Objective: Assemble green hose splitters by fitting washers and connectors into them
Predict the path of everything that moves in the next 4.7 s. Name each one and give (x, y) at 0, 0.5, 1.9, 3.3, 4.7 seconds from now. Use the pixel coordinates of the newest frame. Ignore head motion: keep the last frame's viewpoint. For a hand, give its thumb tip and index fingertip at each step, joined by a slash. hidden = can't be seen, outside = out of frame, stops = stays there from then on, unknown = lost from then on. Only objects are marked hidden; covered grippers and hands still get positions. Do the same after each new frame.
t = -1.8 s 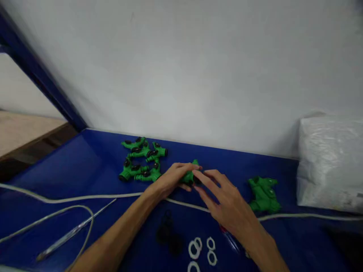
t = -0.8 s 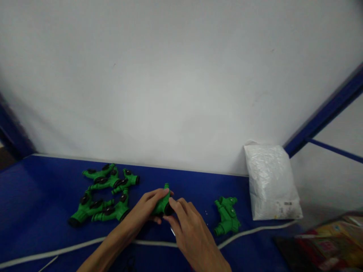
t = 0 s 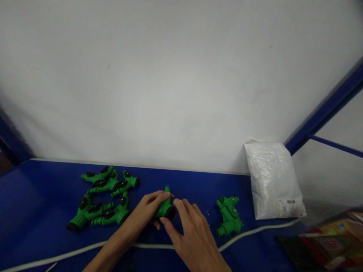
right hand: (165, 220)/(170, 205) (168, 215)/(169, 213) (166, 219)/(165, 207) (165, 219)/(169, 212) (167, 217)/(167, 217)

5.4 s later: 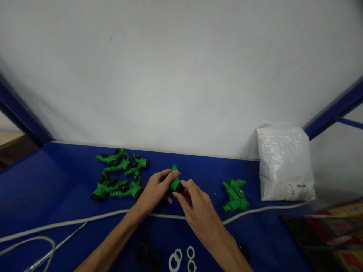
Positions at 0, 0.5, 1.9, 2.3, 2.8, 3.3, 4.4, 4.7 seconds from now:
green Y-shaped hose splitter: (175, 182) (174, 183) (176, 180) (176, 179) (171, 176) (169, 181) (174, 182) (175, 183)
black threaded connector: (180, 188) (180, 188) (182, 186) (182, 186) (178, 180) (174, 174) (178, 185) (179, 181)
small white washer: (178, 255) (178, 255) (178, 255) (178, 255) (178, 255) (179, 251) (178, 185) (180, 182)
left hand: (180, 171)/(182, 176) (179, 172)/(182, 180) (179, 169)/(180, 172) (178, 171)/(178, 168) (173, 165)/(176, 164) (174, 167)/(177, 177) (178, 170)/(180, 173) (177, 170)/(180, 171)
right hand: (177, 193)/(177, 192) (177, 195)/(175, 187) (177, 190)/(182, 189) (179, 187)/(186, 189) (182, 190)/(183, 204) (182, 258)/(175, 258) (179, 183)/(183, 180) (180, 180)/(178, 176)

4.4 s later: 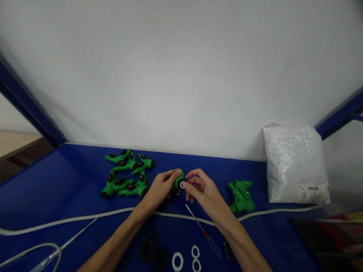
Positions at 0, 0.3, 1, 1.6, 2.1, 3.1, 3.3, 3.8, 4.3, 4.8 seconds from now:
green Y-shaped hose splitter: (179, 182) (179, 183) (179, 177) (183, 180) (184, 180) (183, 176) (183, 176) (184, 174) (183, 175) (184, 177)
black threaded connector: (182, 184) (183, 181) (180, 172) (182, 181) (183, 183) (182, 178) (181, 178) (181, 177) (180, 177) (185, 181)
small white washer: (183, 184) (184, 181) (179, 171) (182, 180) (183, 183) (182, 178) (181, 178) hidden hidden hidden
left hand: (182, 170)/(184, 173) (182, 170)/(184, 171) (180, 170)/(183, 165) (182, 181)/(187, 168) (184, 182)/(189, 170) (185, 178)/(184, 167) (184, 178)/(184, 166) (182, 174)/(184, 164) (182, 175)/(185, 164) (185, 172)/(185, 166)
right hand: (183, 182)/(187, 180) (184, 180)/(182, 176) (185, 176)/(183, 170) (184, 184)/(183, 173) (184, 185)/(183, 173) (186, 182)/(183, 167) stops

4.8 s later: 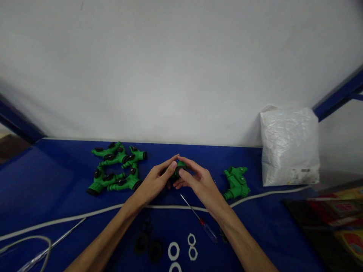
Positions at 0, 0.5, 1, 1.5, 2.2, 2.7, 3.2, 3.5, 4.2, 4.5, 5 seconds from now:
green Y-shaped hose splitter: (178, 168) (175, 171) (180, 159) (182, 161) (187, 205) (174, 216) (189, 204) (188, 166) (191, 163) (188, 165) (190, 169)
black threaded connector: (179, 172) (181, 174) (190, 163) (182, 171) (183, 214) (185, 233) (193, 222) (192, 171) (189, 166) (184, 170) (186, 172)
left hand: (178, 164)/(179, 156) (178, 164)/(181, 161) (177, 158)/(173, 144) (179, 157)/(178, 149) (189, 191)/(190, 189) (177, 228)/(170, 195) (187, 209)/(178, 193) (192, 177)/(191, 168) (192, 166)/(193, 161) (187, 167)/(186, 166) (186, 171)/(184, 169)
right hand: (179, 170)/(177, 157) (180, 173)/(176, 163) (191, 163)/(186, 158) (180, 170)/(183, 173) (186, 219)/(187, 186) (190, 246)/(187, 220) (198, 229)/(200, 191) (195, 175)/(188, 159) (192, 173)/(190, 155) (186, 177)/(186, 157) (194, 175)/(186, 164)

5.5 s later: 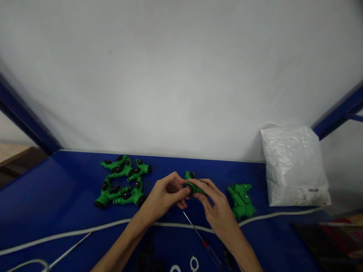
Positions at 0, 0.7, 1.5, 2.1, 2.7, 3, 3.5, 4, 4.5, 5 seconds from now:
green Y-shaped hose splitter: (192, 186) (194, 183) (198, 179) (199, 182) (187, 183) (188, 186) (186, 186) (186, 184) (188, 181) (184, 190)
black threaded connector: (188, 190) (189, 185) (189, 182) (191, 188) (190, 181) (193, 185) (197, 188) (195, 193) (197, 190) (190, 198)
small white washer: (188, 190) (189, 185) (190, 187) (191, 188) (190, 181) (192, 185) hidden hidden hidden hidden
left hand: (192, 188)/(185, 187) (192, 184)/(188, 184) (190, 181)/(193, 178) (189, 187)/(193, 181) (191, 190)/(193, 175) (191, 191)/(194, 181) (191, 192)/(193, 182) (187, 184)/(183, 170) (192, 189)/(184, 164) (189, 185)/(188, 190)
right hand: (198, 191)/(188, 181) (198, 189)/(190, 178) (199, 190)/(197, 173) (195, 193)/(190, 176) (190, 196)/(193, 171) (194, 190)/(191, 174) (197, 187)/(192, 176) (197, 192)/(193, 185) (200, 188)/(197, 182) (191, 196)/(188, 192)

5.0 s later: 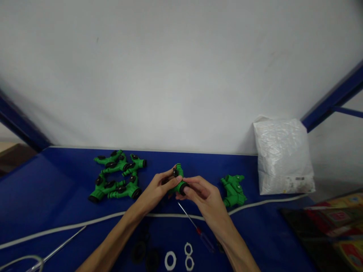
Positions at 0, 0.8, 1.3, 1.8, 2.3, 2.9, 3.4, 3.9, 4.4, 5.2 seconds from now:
green Y-shaped hose splitter: (178, 181) (176, 192) (180, 174) (190, 174) (191, 174) (191, 176) (190, 175) (192, 175) (187, 178) (177, 173)
black threaded connector: (184, 189) (181, 200) (181, 183) (187, 179) (185, 179) (187, 178) (186, 180) (186, 180) (196, 177) (189, 178)
small white washer: hidden hidden (181, 183) (187, 179) (185, 179) (187, 178) (186, 180) (186, 180) (196, 177) hidden
left hand: (183, 177)/(183, 182) (183, 186)/(183, 192) (179, 169)/(188, 166) (183, 173)/(184, 163) (185, 178)/(185, 167) (186, 179)/(188, 171) (187, 181)/(188, 173) (187, 180)/(189, 173) (178, 168)/(185, 173) (158, 158)/(179, 167)
right hand: (184, 187)/(182, 183) (179, 199)/(181, 202) (181, 190)/(182, 172) (188, 184)/(185, 170) (190, 184)/(185, 170) (190, 185)/(185, 171) (191, 185)/(184, 172) (192, 184)/(185, 171) (188, 183)/(189, 172) (187, 179)/(190, 178)

